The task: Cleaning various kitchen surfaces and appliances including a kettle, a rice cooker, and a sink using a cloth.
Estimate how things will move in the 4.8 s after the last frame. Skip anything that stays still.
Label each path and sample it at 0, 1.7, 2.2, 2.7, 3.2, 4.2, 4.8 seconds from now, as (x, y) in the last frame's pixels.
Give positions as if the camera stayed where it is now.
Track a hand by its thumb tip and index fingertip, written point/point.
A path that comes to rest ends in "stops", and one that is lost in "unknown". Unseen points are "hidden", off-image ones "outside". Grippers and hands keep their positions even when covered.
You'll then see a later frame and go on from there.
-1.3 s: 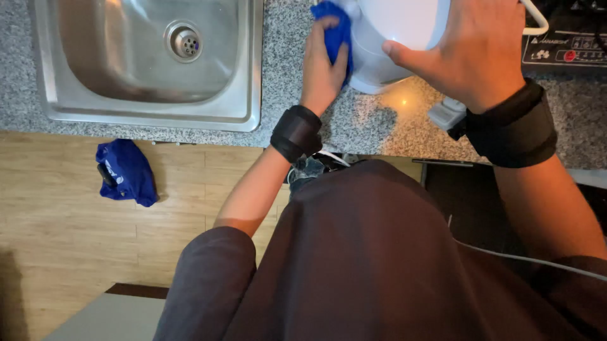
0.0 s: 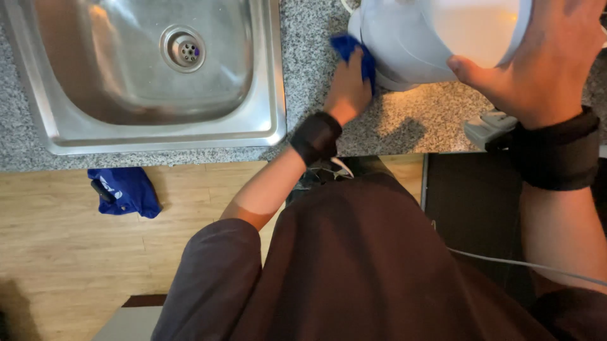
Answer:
blue cleaning cloth: (355, 55) (353, 93) (438, 103) (431, 124) (454, 109) (452, 112) (446, 111)
white electric kettle: (441, 36) (375, 44) (386, 33) (386, 33) (420, 14) (421, 25) (417, 28)
left hand: (364, 80)/(357, 47) (378, 107)/(354, 87) (428, 137)/(431, 86) (359, 77)/(358, 63) (432, 94)/outside (445, 97)/outside (446, 99)/outside
right hand: (474, 70)/outside (443, 75)/(493, 14) (508, 108)/(506, 103) (445, 107)/(457, 68) (440, 115)/(457, 55) (444, 112)/(465, 55) (446, 110)/(468, 56)

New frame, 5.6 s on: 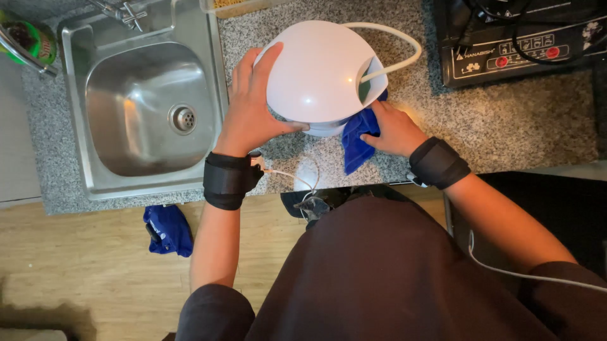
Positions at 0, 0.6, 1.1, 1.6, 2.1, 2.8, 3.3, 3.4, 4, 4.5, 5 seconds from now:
blue cleaning cloth: (359, 135) (359, 132) (360, 130) (363, 131) (366, 139) (361, 148) (364, 145) (364, 145) (371, 137) (374, 135) (376, 113)
white electric kettle: (321, 76) (324, 75) (326, 74) (327, 77) (329, 86) (335, 79) (343, 69) (342, 69) (343, 55) (352, 37) (341, 35)
left hand: (302, 130)/(278, 50) (308, 134)/(270, 56) (308, 133)/(270, 57) (299, 135)/(270, 76) (303, 142)/(278, 107) (315, 139)/(288, 108) (333, 139)/(298, 105) (330, 141)/(297, 105) (351, 136)/(322, 102) (367, 135)/(341, 93) (353, 162)/(351, 138)
right hand: (363, 139)/(366, 95) (363, 136)/(368, 103) (363, 136)/(369, 103) (364, 136)/(371, 106) (371, 130)/(375, 113) (363, 143)/(357, 114) (367, 138)/(364, 113) (366, 139)/(365, 118) (372, 129)/(374, 110) (371, 136)/(372, 118) (382, 120)/(394, 100)

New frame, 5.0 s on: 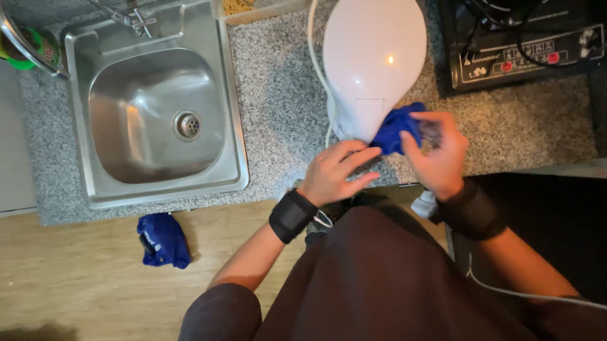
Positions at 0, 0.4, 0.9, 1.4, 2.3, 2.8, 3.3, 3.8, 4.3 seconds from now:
blue cleaning cloth: (398, 128) (364, 111) (325, 36) (303, 72) (307, 57) (295, 74) (303, 89) (292, 101) (337, 46)
white electric kettle: (373, 57) (373, 57) (369, 73) (373, 80) (359, 78) (359, 84) (364, 84) (361, 79) (381, 70)
left hand: (376, 175)/(377, 151) (350, 131)/(361, 90) (324, 38)/(305, 10) (306, 73)/(292, 58) (318, 79)/(315, 74) (316, 94)/(307, 72) (316, 108)/(315, 85) (298, 104)/(290, 91) (361, 89)/(355, 58)
right hand: (404, 134)/(417, 116) (374, 133)/(389, 96) (359, 128)/(402, 87) (381, 121)/(418, 78) (366, 121)/(405, 71) (369, 126)/(404, 74) (374, 128)/(410, 75) (374, 126)/(410, 69) (375, 129)/(413, 69)

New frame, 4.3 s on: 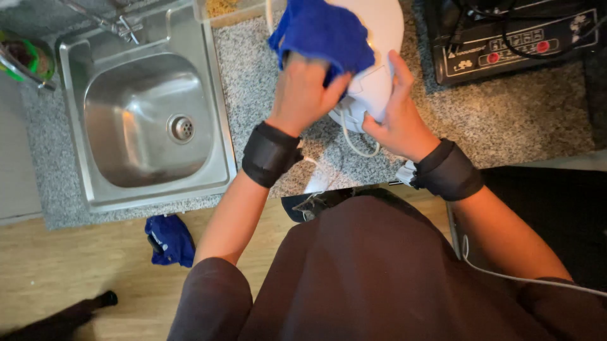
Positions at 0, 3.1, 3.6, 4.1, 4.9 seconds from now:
blue cleaning cloth: (322, 36) (335, 88) (304, 84) (304, 93) (333, 126)
white electric kettle: (368, 57) (365, 81) (356, 80) (352, 77) (350, 78)
left hand: (349, 76)/(341, 46) (340, 60)/(330, 46) (305, 80)/(297, 62) (318, 97)/(306, 78) (343, 133)/(329, 119)
right hand: (367, 115)/(398, 54) (373, 107)/(395, 65) (369, 111)/(386, 82) (372, 118)/(387, 90) (355, 136)/(358, 113)

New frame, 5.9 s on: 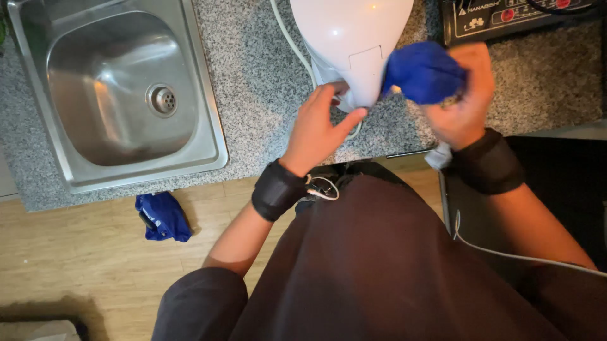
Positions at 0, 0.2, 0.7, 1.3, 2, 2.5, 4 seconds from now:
blue cleaning cloth: (423, 73) (376, 79) (393, 71) (363, 69) (449, 78) (530, 52) outside
white electric kettle: (351, 40) (342, 35) (326, 44) (320, 36) outside outside outside
left hand: (363, 112)/(346, 91) (370, 106)/(356, 74) (316, 116)/(314, 94) (292, 86)/(276, 52) (292, 43)/(286, 14) (349, 28)/(352, 9) outside
right hand: (414, 91)/(444, 68) (372, 99)/(376, 65) (404, 75)/(406, 51) (357, 81)/(371, 43) (420, 114)/(432, 74) (489, 85)/(509, 46) (555, 32)/outside

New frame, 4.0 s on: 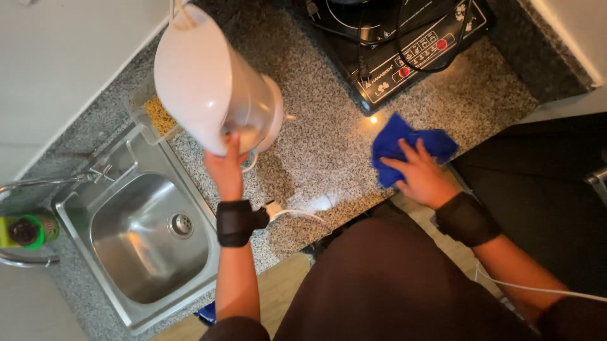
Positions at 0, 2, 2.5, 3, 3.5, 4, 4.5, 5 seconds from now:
blue cleaning cloth: (408, 147) (407, 202) (407, 202) (407, 202) (407, 202) (407, 202) (388, 214) (370, 213)
white electric kettle: (216, 83) (318, 208) stops
rice cooker with glass lid: hidden outside (469, 14) (377, 103) (365, 117) stops
left hand: (234, 137)/(225, 131) outside (391, 44)/(361, 21) (337, 159)/(309, 138) (329, 159)/(307, 146) (322, 157)/(304, 148) (383, 231)/(368, 189) (357, 214)/(355, 201)
right hand: (397, 186)/(381, 160) outside unknown

